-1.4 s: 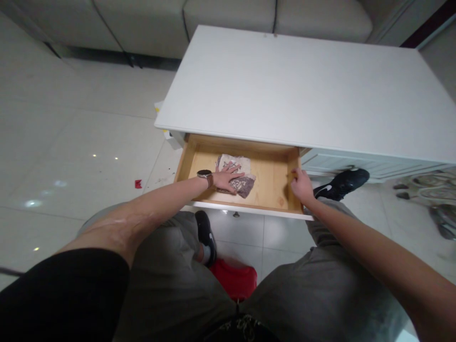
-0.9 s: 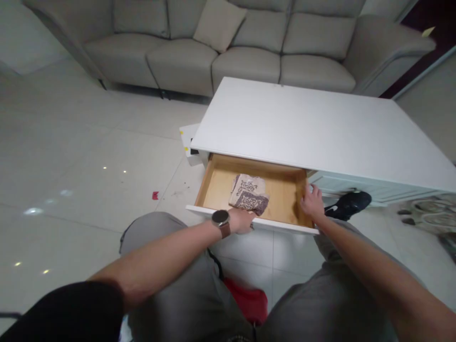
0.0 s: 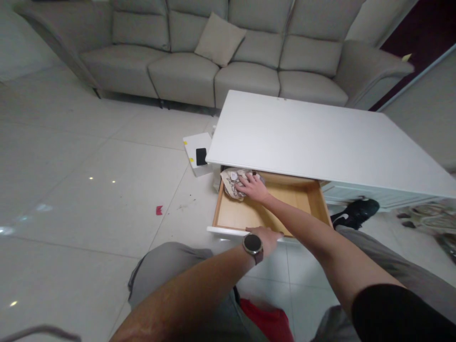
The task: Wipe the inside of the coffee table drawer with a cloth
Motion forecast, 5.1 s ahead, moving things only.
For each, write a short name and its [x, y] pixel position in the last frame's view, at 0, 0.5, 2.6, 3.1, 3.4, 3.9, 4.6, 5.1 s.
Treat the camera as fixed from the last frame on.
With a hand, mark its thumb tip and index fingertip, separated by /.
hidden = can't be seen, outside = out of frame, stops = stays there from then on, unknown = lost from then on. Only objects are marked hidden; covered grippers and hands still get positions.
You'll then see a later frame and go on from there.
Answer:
brown and cream patterned cloth: [237, 183] [246, 180] [225, 181] [251, 190] [239, 187] [277, 191] [294, 217] [253, 210]
left hand: [274, 242]/[281, 239] [273, 242]/[281, 240] [272, 242]/[281, 239] [274, 243]/[284, 241] [270, 240]/[271, 237] [274, 240]/[281, 240] stops
right hand: [244, 190]/[235, 187] [246, 184]/[239, 183] [230, 187]/[224, 171] [253, 203]/[248, 187] [226, 199]/[228, 183] [273, 201]/[273, 190] [296, 233]/[290, 216] [257, 225]/[246, 212]

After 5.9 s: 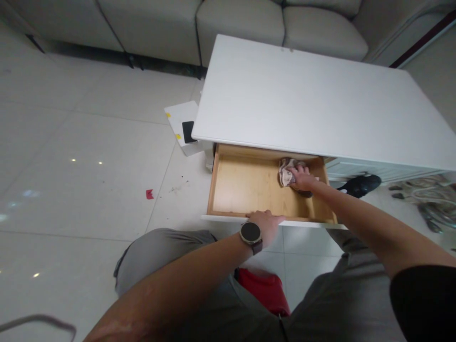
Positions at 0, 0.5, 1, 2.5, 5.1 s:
brown and cream patterned cloth: [293, 175] [244, 168] [274, 172] [235, 175] [307, 211]
left hand: [273, 223]/[280, 223] [274, 222]/[279, 223] [275, 223]/[280, 223] [273, 223]/[278, 222] [298, 250]/[306, 248]
right hand: [287, 183]/[285, 169] [241, 181]/[236, 166] [273, 183]/[268, 169] [236, 186]/[228, 178] [300, 215]/[290, 212]

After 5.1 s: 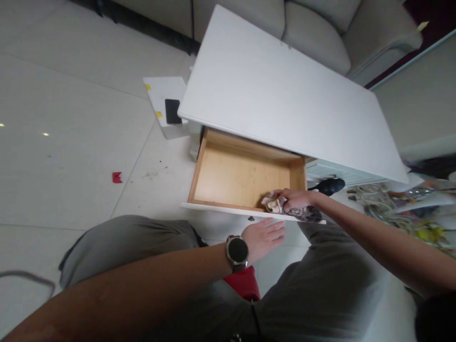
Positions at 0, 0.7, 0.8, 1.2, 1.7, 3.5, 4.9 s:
brown and cream patterned cloth: [286, 204] [267, 184] [265, 182] [256, 173] [223, 158] [218, 168] [208, 158]
left hand: [276, 240]/[282, 238] [273, 237]/[276, 235] [272, 237]/[276, 235] [267, 226]/[269, 224] [262, 225]/[264, 229] unknown

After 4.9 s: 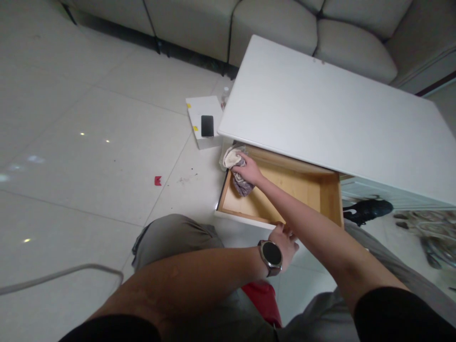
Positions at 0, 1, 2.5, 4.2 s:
brown and cream patterned cloth: [237, 170] [254, 161] [265, 181] [340, 230]
left hand: [289, 246]/[290, 250] [292, 247]/[291, 248] [290, 240]/[289, 239] [289, 243]/[288, 242]
right hand: [232, 170]/[231, 154] [248, 172]/[239, 161] [265, 194]/[259, 182] [331, 230]/[333, 231]

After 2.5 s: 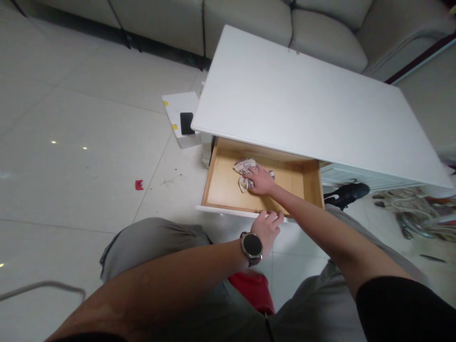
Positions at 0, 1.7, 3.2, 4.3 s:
brown and cream patterned cloth: [250, 175] [321, 216] [245, 182] [235, 165]
left hand: [276, 230]/[275, 229] [275, 233]/[274, 233] [288, 242]/[289, 243] unknown
right hand: [251, 188]/[244, 177] [313, 216]/[315, 218] [243, 181]/[237, 181] [230, 179]/[227, 165]

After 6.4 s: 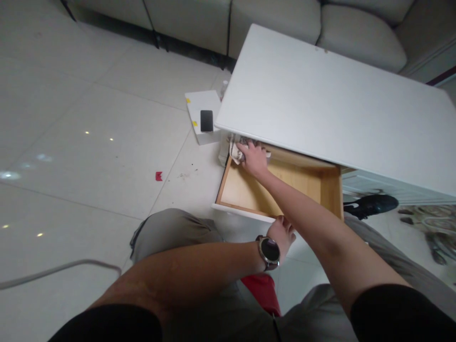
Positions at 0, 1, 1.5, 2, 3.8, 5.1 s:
brown and cream patterned cloth: [246, 152] [329, 209] [299, 213] [239, 194] [332, 199] [325, 185]
left hand: [286, 236]/[292, 238] [292, 236]/[289, 236] [309, 263]/[308, 271] unknown
right hand: [242, 159]/[238, 144] [319, 214]/[315, 204] [305, 223]/[291, 217] [244, 201]/[235, 197] unknown

